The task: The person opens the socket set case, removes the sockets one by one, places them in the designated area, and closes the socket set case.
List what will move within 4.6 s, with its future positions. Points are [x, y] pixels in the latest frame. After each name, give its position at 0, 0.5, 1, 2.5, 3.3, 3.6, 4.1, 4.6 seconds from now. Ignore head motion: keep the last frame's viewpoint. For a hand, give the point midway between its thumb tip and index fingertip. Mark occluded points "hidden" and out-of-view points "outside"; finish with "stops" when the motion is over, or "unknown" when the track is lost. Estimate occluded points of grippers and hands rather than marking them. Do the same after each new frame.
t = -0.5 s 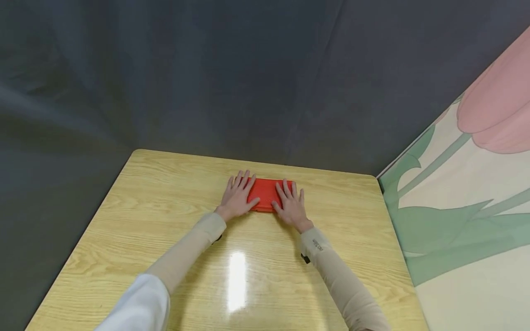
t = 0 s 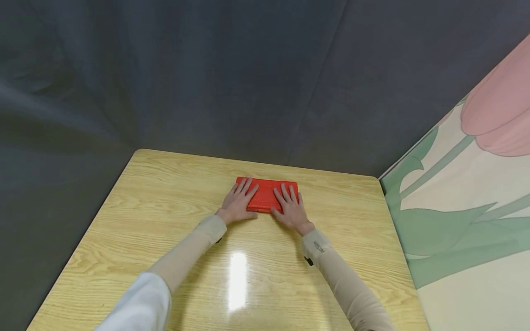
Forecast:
red socket set case: [267, 195] [267, 195] [269, 193] [269, 195] [269, 202] [270, 203] [272, 207] [271, 200]
left hand: [264, 199] [263, 197] [264, 196] [264, 200] [253, 217] [262, 214] [267, 207] [267, 206]
right hand: [279, 199] [276, 200] [276, 198] [276, 204] [280, 202] [279, 200] [283, 187] [283, 172]

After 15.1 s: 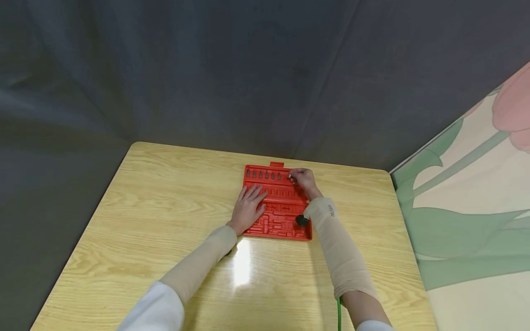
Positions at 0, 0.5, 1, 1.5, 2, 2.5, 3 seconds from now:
small metal bit socket: [290, 177] [311, 174] [314, 183] [314, 184] [313, 184] [314, 185] hidden
right hand: [298, 171] [318, 170] [320, 179] [318, 180] [322, 180] [323, 180] [306, 170]

